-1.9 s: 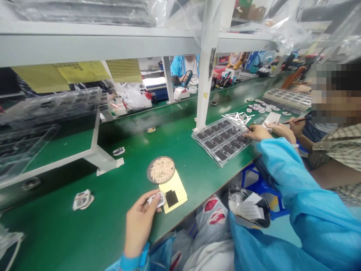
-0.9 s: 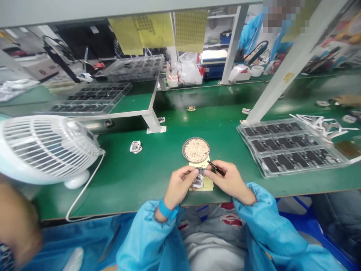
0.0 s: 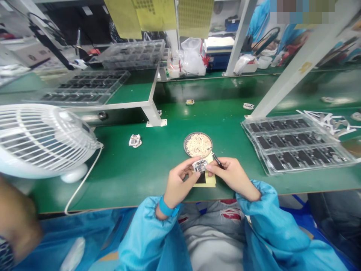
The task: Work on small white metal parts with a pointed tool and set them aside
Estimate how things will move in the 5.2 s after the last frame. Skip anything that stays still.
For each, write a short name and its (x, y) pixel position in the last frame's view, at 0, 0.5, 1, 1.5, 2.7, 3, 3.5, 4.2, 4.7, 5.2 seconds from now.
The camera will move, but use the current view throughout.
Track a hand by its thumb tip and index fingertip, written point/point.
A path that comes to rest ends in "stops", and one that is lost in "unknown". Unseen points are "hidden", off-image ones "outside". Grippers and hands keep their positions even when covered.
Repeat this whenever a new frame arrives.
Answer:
black pointed tweezers: (218, 161) (218, 160) (217, 162) (217, 164) (207, 172) (207, 178) (204, 178) (203, 178) (203, 162) (213, 140)
small white frame part: (200, 166) (200, 166) (201, 165) (200, 167) (190, 179) (191, 179) (192, 179) (190, 178) (188, 165) (195, 141)
left hand: (200, 172)/(199, 158) (202, 172)/(200, 159) (203, 173)/(199, 159) (203, 175)/(200, 162) (188, 184)/(190, 175) (189, 182)/(192, 174) (190, 183)/(193, 175) (190, 181)/(192, 174) (188, 170)/(192, 161) (197, 142)/(199, 135)
right hand: (206, 167)/(209, 174) (205, 167)/(208, 168) (203, 170)/(207, 161) (201, 171)/(206, 163) (194, 175)/(194, 170) (196, 181)/(194, 178) (196, 182)/(192, 178) (197, 180)/(191, 178) (195, 167)/(193, 165) (206, 139)/(200, 137)

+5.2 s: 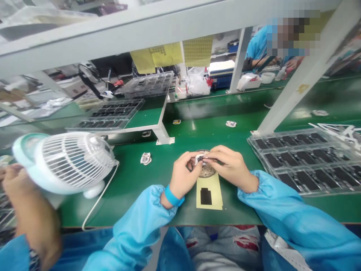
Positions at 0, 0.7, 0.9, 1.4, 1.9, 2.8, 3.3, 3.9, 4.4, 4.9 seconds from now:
black pointed tweezers: (215, 160) (215, 163) (213, 161) (223, 155) (227, 151) (225, 174) (226, 182) (226, 183) (222, 191) (227, 189)
small white frame part: (200, 160) (200, 162) (200, 161) (190, 128) (182, 132) stops
small white frame part: (231, 123) (231, 123) (231, 123) (231, 123) (228, 123) (197, 192) (197, 189) (197, 189) (196, 190) (199, 199)
left hand: (201, 161)/(203, 155) (201, 164)/(204, 158) (201, 164)/(202, 159) (195, 129)/(191, 124) (230, 125)/(220, 121) (202, 190)/(201, 186) (201, 187)/(200, 185) (202, 186)/(201, 184) (200, 184)/(202, 183) (203, 192)/(208, 192)
right hand: (209, 159)/(204, 158) (209, 162)/(204, 161) (208, 162)/(205, 160) (216, 154)/(216, 158) (222, 159)/(229, 162) (213, 179)/(215, 178) (213, 189)/(214, 184) (212, 190)/(212, 185) (211, 197)/(210, 191) (219, 197)/(219, 195)

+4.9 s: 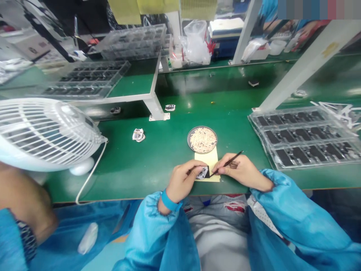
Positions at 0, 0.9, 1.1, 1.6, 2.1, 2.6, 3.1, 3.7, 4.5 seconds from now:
black pointed tweezers: (227, 163) (344, 144) outside (296, 133) (217, 161) (210, 163) (199, 160) (183, 163) (187, 157)
small white frame part: (201, 172) (210, 175) (208, 171) (205, 169) (186, 181) (182, 175) (158, 182) (144, 180) (164, 166)
small gray metal insert: hidden hidden hidden (274, 134) (202, 168) (195, 166) (185, 167) (172, 167) (177, 163)
left hand: (202, 167)/(207, 166) (199, 164)/(200, 161) (199, 166)/(197, 157) (201, 166)/(194, 152) (197, 162)/(196, 162) (188, 160)/(196, 157) (181, 167)/(185, 157) (175, 173)/(172, 159) (179, 169)/(174, 156)

